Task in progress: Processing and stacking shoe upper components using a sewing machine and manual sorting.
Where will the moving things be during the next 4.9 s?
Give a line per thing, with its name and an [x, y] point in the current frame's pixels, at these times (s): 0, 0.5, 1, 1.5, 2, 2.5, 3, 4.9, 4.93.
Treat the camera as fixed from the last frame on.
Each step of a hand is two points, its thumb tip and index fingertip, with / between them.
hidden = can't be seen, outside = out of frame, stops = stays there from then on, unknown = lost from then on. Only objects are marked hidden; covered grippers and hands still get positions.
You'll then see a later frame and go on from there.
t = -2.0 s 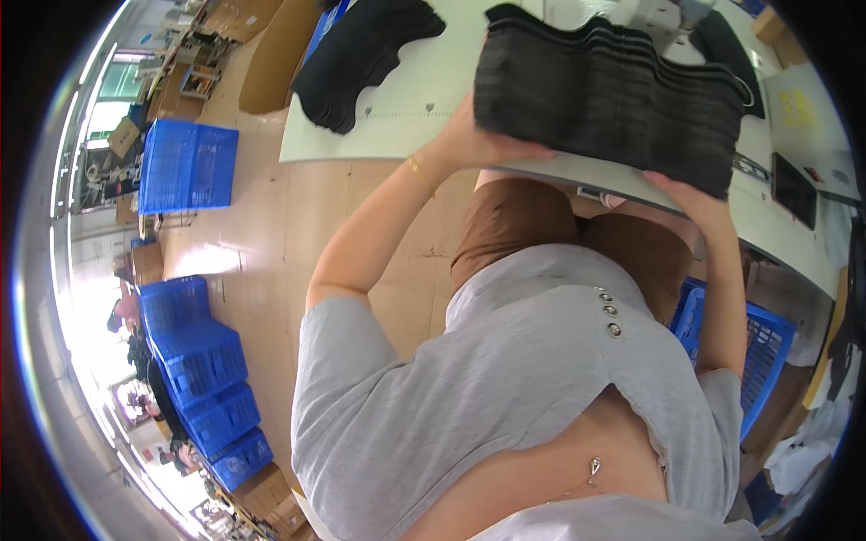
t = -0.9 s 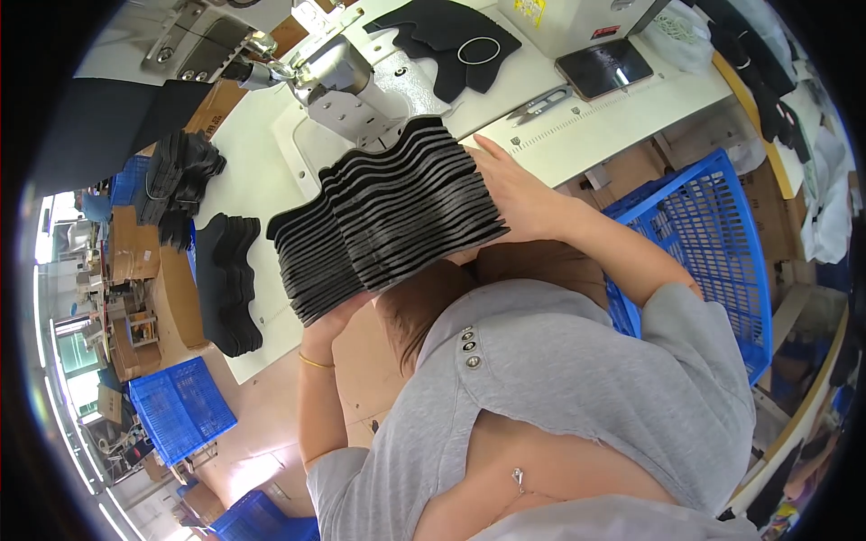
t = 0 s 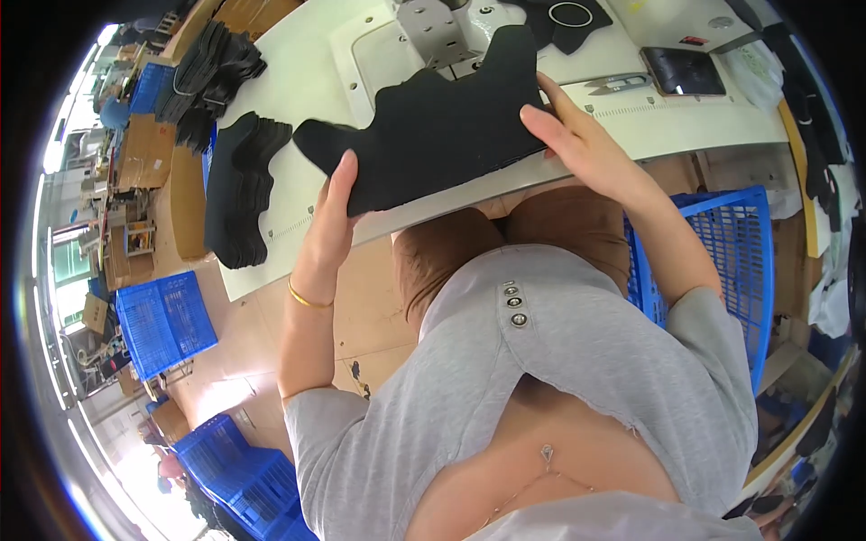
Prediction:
tall stack of black shoe uppers with one label: [433, 135] [438, 153] [419, 138] [418, 148] [385, 167] [246, 162] [279, 147] [374, 138] [374, 138]
short unlabelled stack of black shoe uppers: [241, 187] [241, 187] [241, 187] [241, 187] [241, 191] [248, 251] [222, 209] stops
flat black shoe upper piece: [558, 19] [558, 19] [558, 19] [558, 19] [558, 19] [558, 19] [558, 19] [809, 149] [822, 174]
left hand: [343, 154]/[377, 152] [300, 213]/[308, 161] [341, 175]/[363, 143] [303, 150]/[359, 149] [223, 188]/[226, 190] [234, 223]/[246, 220] [202, 201]/[183, 197] [552, 142]/[562, 108] [556, 142]/[566, 109]
right hand: [522, 116]/[537, 77] [537, 133]/[539, 79] [537, 124]/[533, 114] [525, 144]/[515, 119] [498, 173]/[493, 107] [346, 138]/[334, 27] [406, 135]/[348, 117] [834, 195]/[833, 202] [836, 208]/[837, 215]

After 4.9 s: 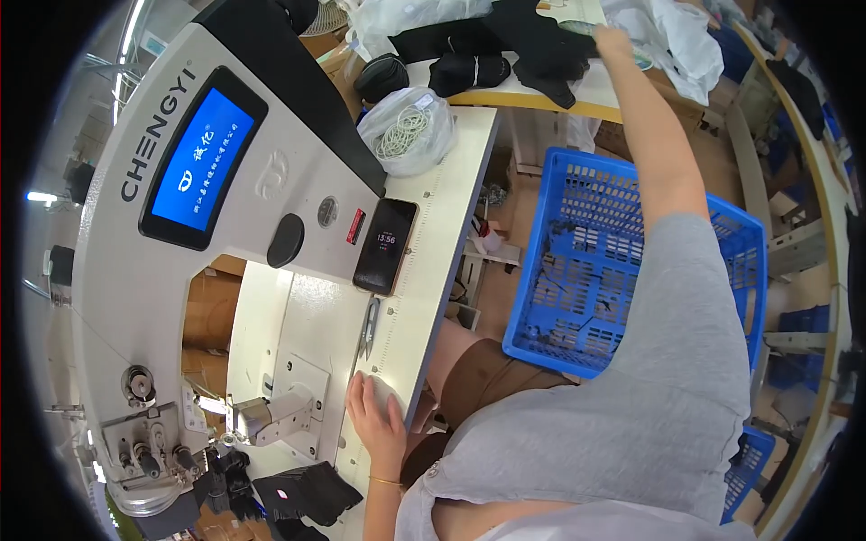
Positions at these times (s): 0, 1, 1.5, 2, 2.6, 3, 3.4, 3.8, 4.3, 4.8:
banded bundle of black shoe pieces with two labels: hidden hidden hidden [546, 65] [546, 65] [546, 65] [546, 65] [546, 65] [535, 54] [569, 7]
flat black shoe upper piece: [544, 47] [544, 47] [516, 45] [585, 8] [574, 3] [555, 2] [524, 7] [495, 14] [488, 20] hidden
left hand: [389, 397]/[369, 378] [297, 495]/[277, 497] [289, 489]/[272, 490] [297, 488]/[279, 491] [296, 488]/[281, 493] [298, 488]/[281, 492] [299, 485]/[282, 489] [291, 488]/[272, 487] [294, 493]/[276, 492] [298, 490]/[277, 489]
right hand: [580, 27]/[589, 25] [390, 189]/[383, 172] [532, 75]/[537, 51] outside outside outside outside [519, 13]/[525, 4] [526, 82]/[544, 59] outside

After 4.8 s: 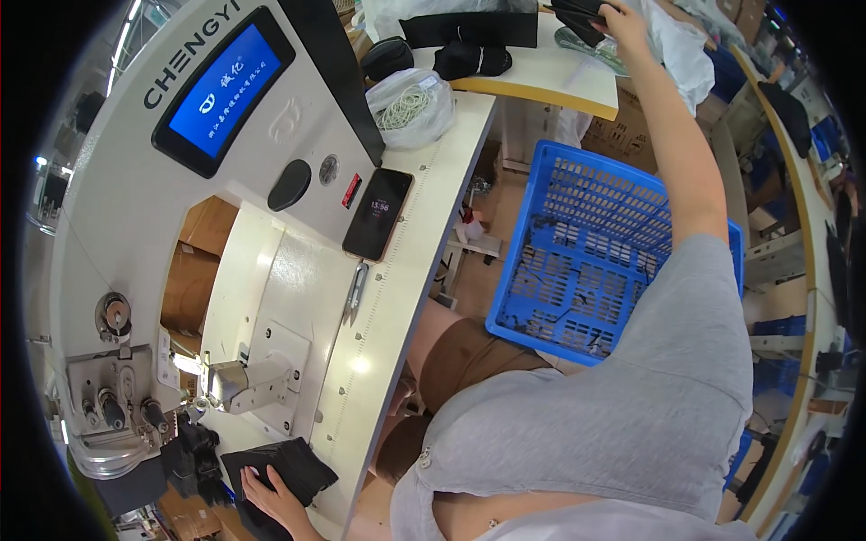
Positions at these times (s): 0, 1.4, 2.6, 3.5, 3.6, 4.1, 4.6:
banded bundle of black shoe pieces with two labels: [579, 16] [301, 513] [330, 424] [319, 435] stops
left hand: [266, 469]/[244, 467] [332, 492]/[312, 459] [361, 431]/[339, 400] [316, 424]/[322, 406] stops
right hand: [601, 7]/[597, 2] [378, 458]/[338, 447] [384, 392]/[358, 359] [350, 400]/[351, 380] stops

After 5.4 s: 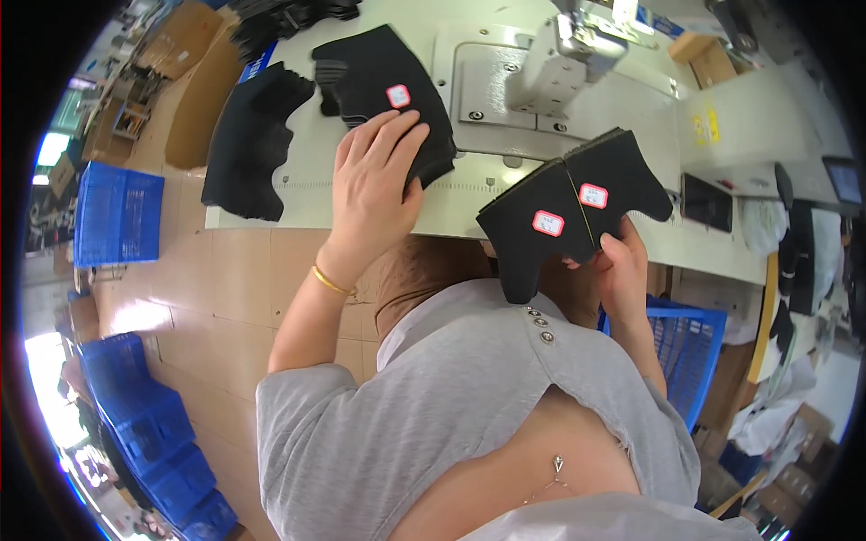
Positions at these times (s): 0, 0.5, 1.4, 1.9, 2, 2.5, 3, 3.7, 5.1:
banded bundle of black shoe pieces with two labels: [575, 206] [553, 199] [531, 183] [526, 202] [507, 188] [162, 12] [196, 46] [204, 25] [151, 99]
bundle of black shoe uppers with white band: [284, 11] [284, 11] [284, 11] [284, 11] [284, 11] [284, 11] outside hidden hidden
right hand: [599, 234]/[589, 209] [581, 229]/[573, 188] [566, 209]/[557, 185] [558, 247]/[559, 188] [547, 247]/[548, 176] [478, 204]/[467, 178] outside outside outside

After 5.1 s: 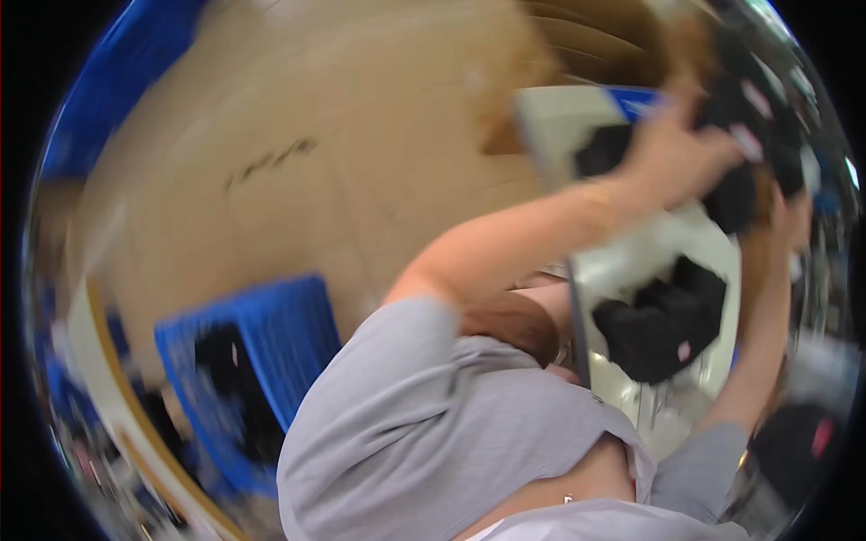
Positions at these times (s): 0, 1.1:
banded bundle of black shoe pieces with two labels: [744, 128] [619, 62]
left hand: [723, 144]/[703, 111] [585, 74]/[592, 43]
right hand: [761, 166]/[786, 165] [775, 201]/[770, 173]

